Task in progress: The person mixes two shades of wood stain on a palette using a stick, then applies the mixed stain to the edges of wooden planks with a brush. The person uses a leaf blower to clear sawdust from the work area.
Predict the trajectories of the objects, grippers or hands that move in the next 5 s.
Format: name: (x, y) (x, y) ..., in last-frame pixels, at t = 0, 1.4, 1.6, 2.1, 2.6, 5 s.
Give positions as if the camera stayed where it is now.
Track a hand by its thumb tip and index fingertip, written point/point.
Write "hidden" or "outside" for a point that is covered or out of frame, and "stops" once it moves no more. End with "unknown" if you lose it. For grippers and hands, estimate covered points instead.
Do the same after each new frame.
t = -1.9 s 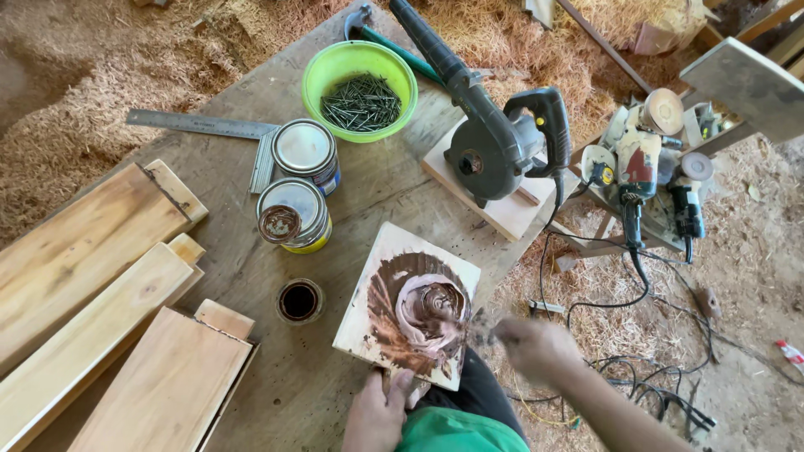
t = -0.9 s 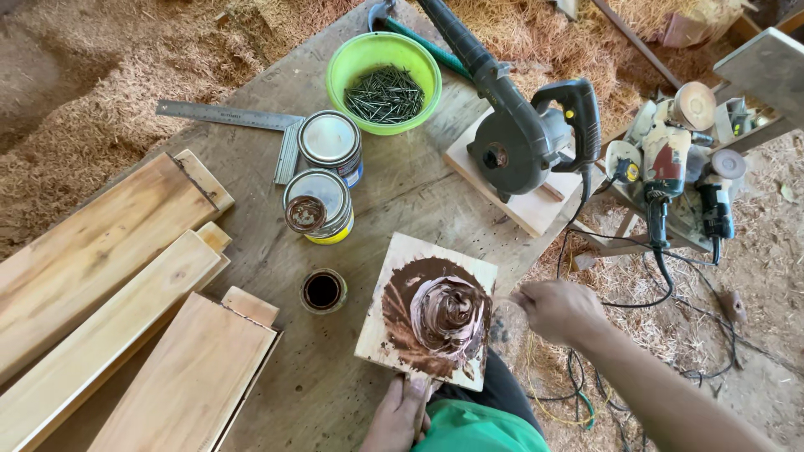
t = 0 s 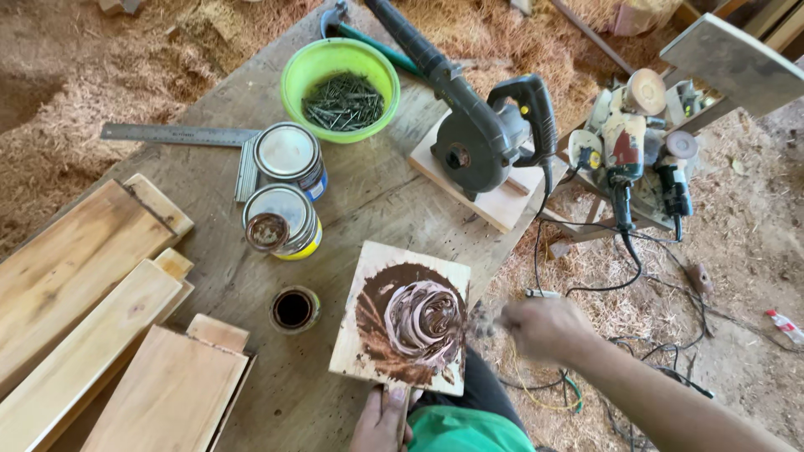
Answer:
wooden mixing stick: (481, 323) (470, 336) (449, 310) (463, 339) (451, 292) (473, 289)
right hand: (493, 322)/(499, 331) (480, 332)/(480, 339) (482, 315)/(479, 321) (480, 328)/(487, 340) (478, 305)/(476, 314) (498, 316)/(494, 323)

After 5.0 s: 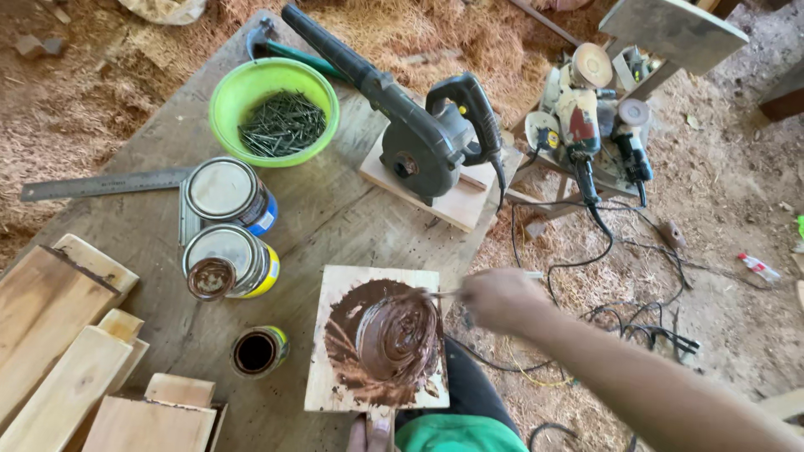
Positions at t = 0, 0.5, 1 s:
wooden mixing stick: (440, 295) (427, 363) (428, 301)
right hand: (468, 320)/(467, 327) (457, 336)/(463, 342) (448, 323)/(451, 331)

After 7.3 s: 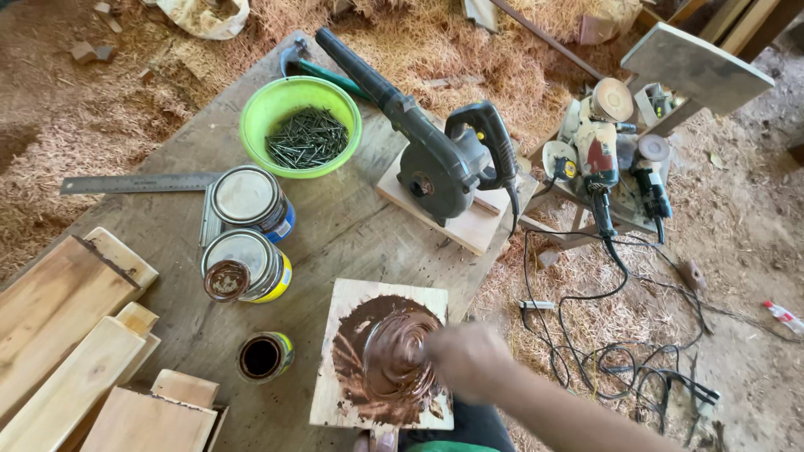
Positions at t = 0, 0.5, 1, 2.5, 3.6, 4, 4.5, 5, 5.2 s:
wooden mixing stick: (420, 347) (427, 376) (454, 332) (418, 389) (450, 338) (445, 396) (442, 375) (438, 318) (430, 310)
right hand: (442, 355)/(443, 357) (443, 369)/(459, 375) (460, 352)/(456, 355) (429, 376)/(446, 373) (465, 347)/(470, 351) (457, 404)/(463, 403) (455, 390)/(460, 387) (455, 323)/(447, 310) (457, 320)/(438, 303)

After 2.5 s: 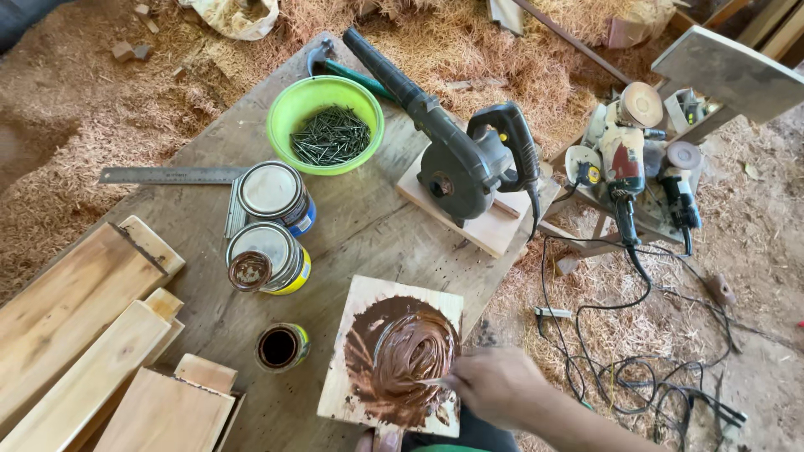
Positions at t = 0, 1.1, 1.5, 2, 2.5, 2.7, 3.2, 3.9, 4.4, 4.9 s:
wooden mixing stick: (435, 382) (469, 334) (461, 392) (460, 370) (458, 314) (451, 306) (464, 365) (453, 354) (449, 314) (456, 374)
left hand: (374, 419)/(376, 401) (386, 412)/(385, 399) (403, 439)/(390, 414) (404, 443)/(389, 408) outside/(384, 417) outside/(383, 417) (408, 445)/(397, 416) (400, 444)/(390, 416) (405, 449)/(391, 419) (422, 441)/(393, 408)
right hand: (447, 370)/(464, 369) (484, 345)/(489, 349) (473, 400)/(478, 400) (472, 386)/(477, 383) (475, 319)/(468, 306) (478, 317)/(459, 299) (488, 377)/(473, 359) (475, 359)/(471, 348) (471, 326)/(457, 308) (474, 384)/(464, 366)

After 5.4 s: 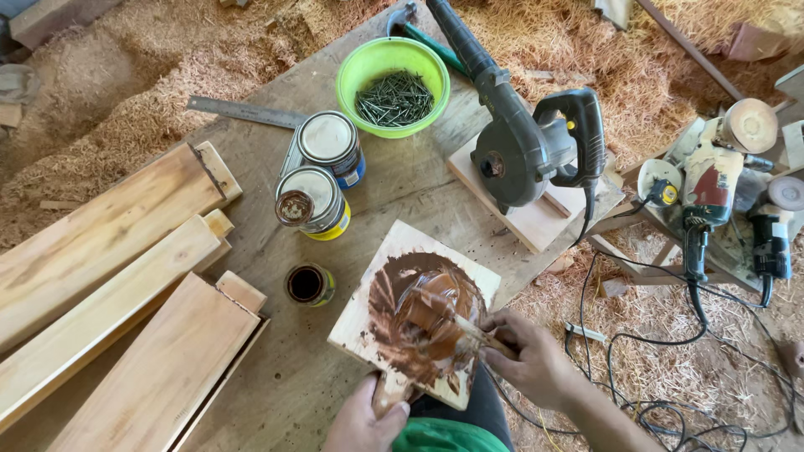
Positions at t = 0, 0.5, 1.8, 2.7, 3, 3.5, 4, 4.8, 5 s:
square wooden palette with handle: (415, 314) (410, 321) (410, 324) stops
wooden mixing stick: (470, 329) (490, 294) (464, 340) (469, 345) (451, 361) (485, 323) (468, 311) (448, 345) (456, 301)
left hand: (405, 400)/(400, 364) (389, 406)/(384, 371) (397, 409)/(393, 372) (399, 418)/(388, 381) (398, 424)/(383, 387) (387, 390)/(395, 395) (387, 388)/(394, 395) (388, 388)/(392, 402) (387, 386)/(394, 394)
right hand: (481, 357)/(480, 335) (510, 313)/(498, 281) (477, 374)/(478, 353) (485, 371)/(479, 354) (468, 381)/(461, 358) (503, 327)/(506, 328) (476, 322)/(492, 333) (466, 339)/(480, 342) (471, 320)/(484, 324)

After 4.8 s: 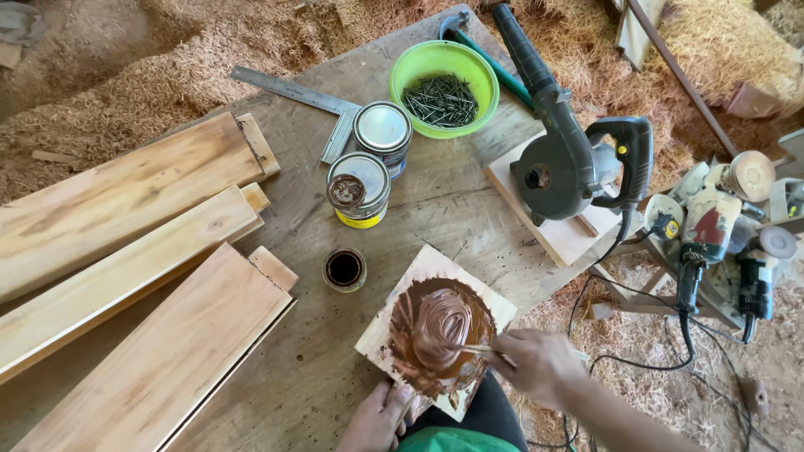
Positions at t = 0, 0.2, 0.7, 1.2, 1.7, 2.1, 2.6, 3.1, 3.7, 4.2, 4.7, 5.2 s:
wooden mixing stick: (475, 349) (486, 306) (484, 353) (506, 322) (470, 355) (478, 349) (491, 366) (490, 374) (481, 373) (480, 375) (476, 372) (515, 338)
left hand: (407, 387)/(407, 403) (406, 385)/(409, 394) (407, 386)/(407, 379) (411, 392)/(411, 387) (405, 390)/(406, 389) (405, 386)/(409, 389) (442, 393)/(429, 392) (441, 393)/(428, 392) (438, 393)/(427, 391) (438, 391)/(426, 389) (437, 390)/(424, 385) (436, 397)/(423, 384)
right hand: (495, 344)/(507, 348) (502, 326)/(513, 331) (502, 346)/(508, 350) (513, 345)/(523, 352) (484, 349)/(495, 351) (498, 346)/(504, 349) (517, 400)/(511, 378) (508, 391)/(495, 370) (502, 392)/(489, 370) (498, 390)/(481, 371) (495, 391)/(479, 365) (529, 360)/(522, 340)

